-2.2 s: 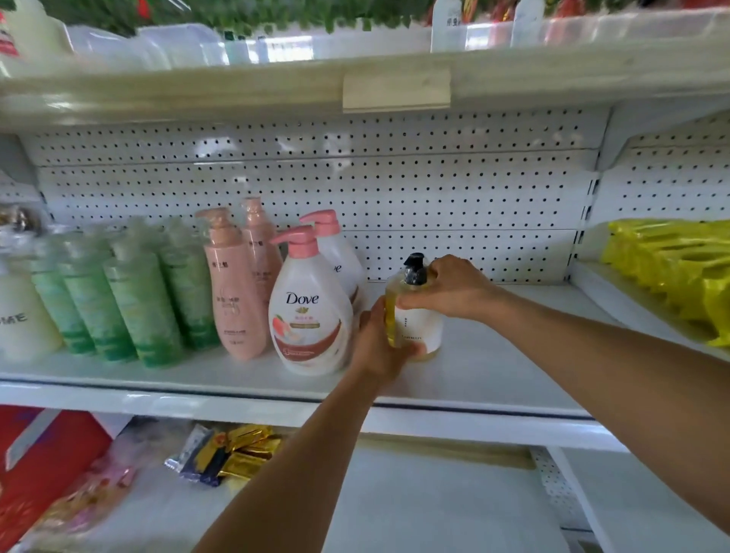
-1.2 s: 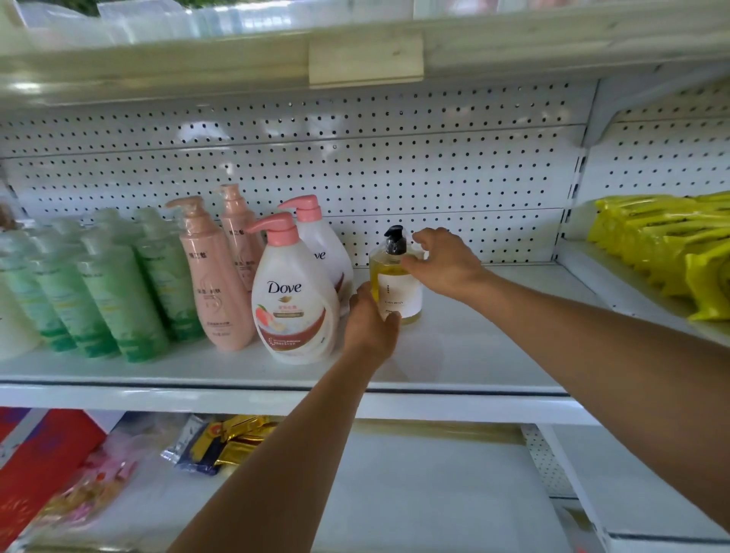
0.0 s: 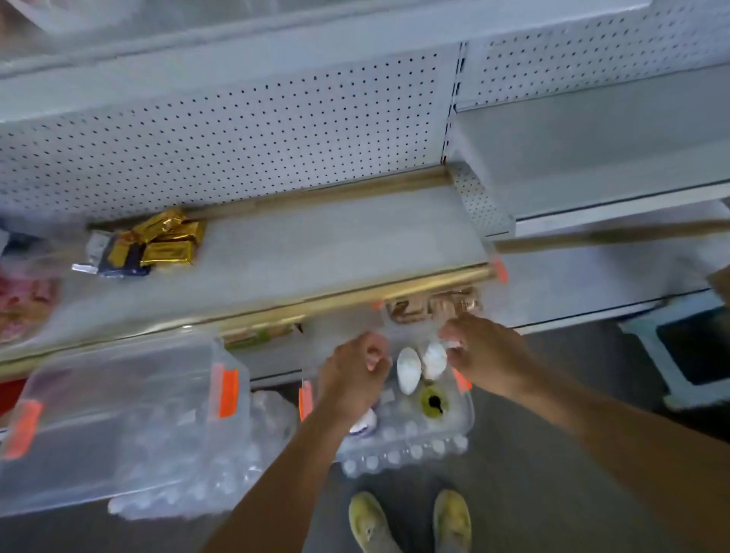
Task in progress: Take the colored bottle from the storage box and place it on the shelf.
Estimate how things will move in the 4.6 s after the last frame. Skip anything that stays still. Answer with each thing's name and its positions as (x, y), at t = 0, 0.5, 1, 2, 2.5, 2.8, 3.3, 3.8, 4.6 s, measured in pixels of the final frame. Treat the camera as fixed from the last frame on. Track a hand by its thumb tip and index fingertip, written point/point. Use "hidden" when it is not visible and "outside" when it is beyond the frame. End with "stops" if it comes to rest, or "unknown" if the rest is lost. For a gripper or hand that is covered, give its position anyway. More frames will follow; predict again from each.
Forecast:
yellow bottle with black pump: (433, 401) (433, 401) (428, 405) (413, 384) (380, 338) (346, 272) (242, 35) outside outside
left hand: (387, 355)/(389, 346) (416, 414)/(414, 409) (416, 410)/(421, 405) (419, 425)/(406, 378) (398, 387)/(364, 332) (373, 328)/(321, 269) (291, 120)/(192, 19) outside outside
right hand: (447, 347)/(437, 332) (450, 400)/(439, 391) (436, 393)/(423, 384) (424, 396)/(412, 361) (384, 330)/(379, 300) (352, 252)/(343, 236) outside outside outside

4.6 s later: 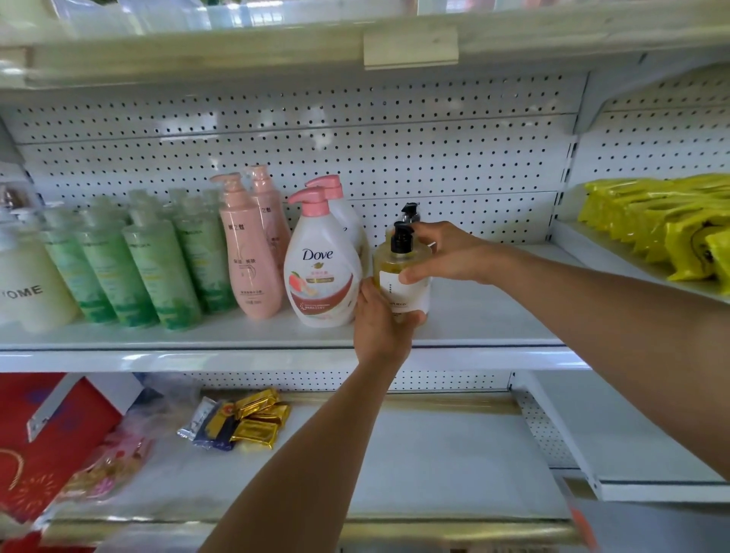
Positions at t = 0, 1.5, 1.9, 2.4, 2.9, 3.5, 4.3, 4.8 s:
Olay bottle with pink flower: outside outside outside outside outside outside outside (448, 493)
left hand: (422, 315)/(380, 280) outside outside outside outside outside outside outside/(438, 528)
right hand: (399, 279)/(395, 232) outside outside outside outside outside outside (469, 486)/(470, 456)

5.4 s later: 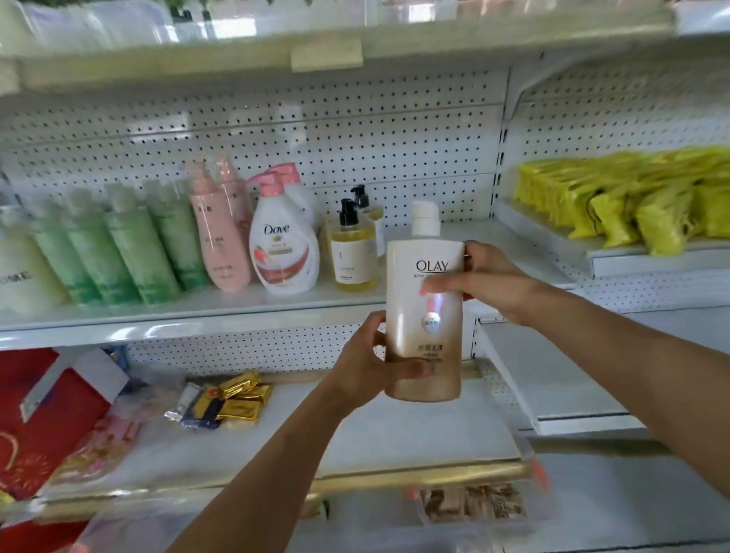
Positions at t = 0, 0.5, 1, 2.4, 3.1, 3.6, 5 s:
Olay bottle with pink flower: (424, 317) (428, 237) (407, 229) (404, 221) stops
left hand: (432, 372)/(406, 320) (442, 273)/(417, 231) (424, 250)/(402, 220) (427, 289)/(420, 268) (446, 514)/(446, 499) outside outside
right hand: (423, 292)/(432, 265) (440, 207)/(456, 170) (423, 198)/(436, 168) (478, 268)/(469, 248) (497, 501)/(486, 484) outside (453, 552)/(451, 539)

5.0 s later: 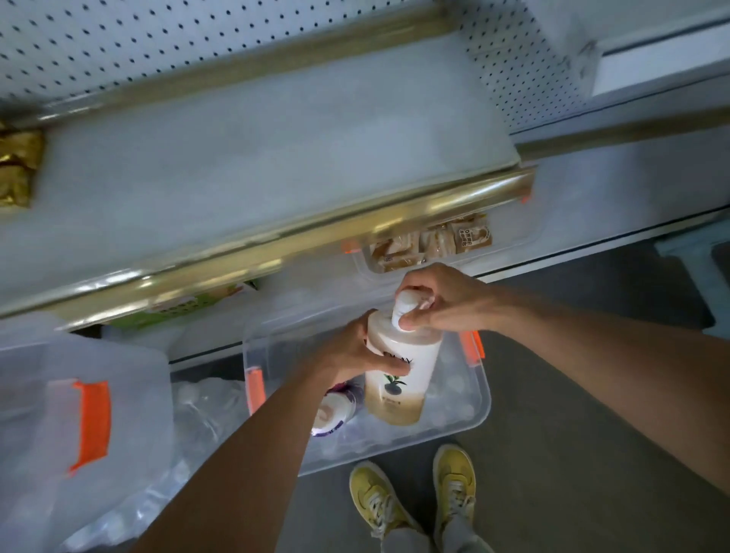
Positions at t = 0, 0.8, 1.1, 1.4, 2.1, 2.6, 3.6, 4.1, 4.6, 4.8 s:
Olay bottle with green leaf: (400, 367) (299, 269) hidden hidden hidden hidden hidden hidden hidden hidden
left hand: (407, 375)/(402, 326) (283, 138)/(248, 117) unknown
right hand: (399, 325)/(397, 306) (368, 466)/(373, 301) unknown

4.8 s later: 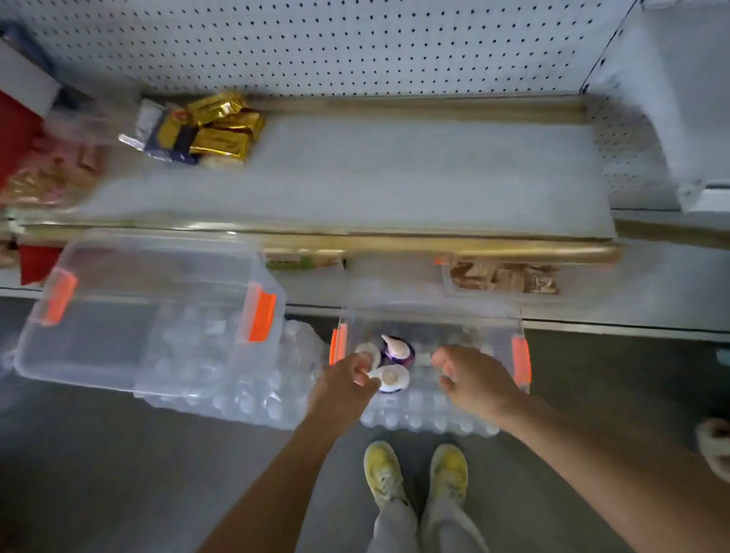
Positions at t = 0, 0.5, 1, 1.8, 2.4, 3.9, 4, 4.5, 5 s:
white and purple Lux bottle: (391, 379) (391, 379) (395, 383) (427, 323) (524, 138) hidden hidden hidden hidden
left hand: (377, 379)/(371, 369) (380, 394)/(368, 374) (386, 398)/(376, 377) (421, 378)/(411, 309) (498, 254)/(464, 93) unknown
right hand: (442, 371)/(434, 359) (402, 389)/(394, 358) (393, 394)/(395, 367) (438, 294)/(440, 266) (586, 27)/outside unknown

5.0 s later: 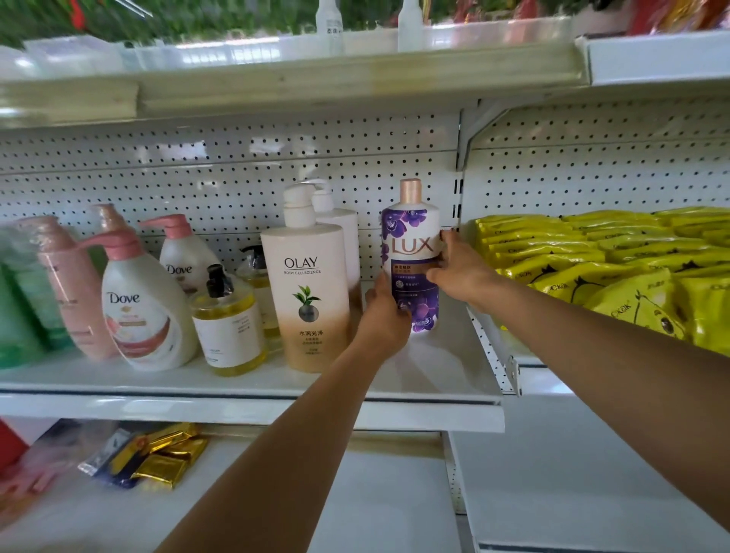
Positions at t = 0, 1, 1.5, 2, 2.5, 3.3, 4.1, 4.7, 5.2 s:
white and purple Lux bottle: (411, 267) (395, 253) stops
magenta Lux pump bottle: outside outside outside outside outside outside outside (374, 375) (420, 310)
left hand: (405, 304)/(392, 273) outside/(250, 531) outside outside outside outside outside/(246, 548) (374, 448)/(351, 343) (431, 365)/(393, 290)
right hand: (429, 272)/(430, 240) (318, 525)/(312, 506) outside outside outside outside (273, 540)/(286, 504) (368, 329)/(384, 300) (422, 280)/(431, 252)

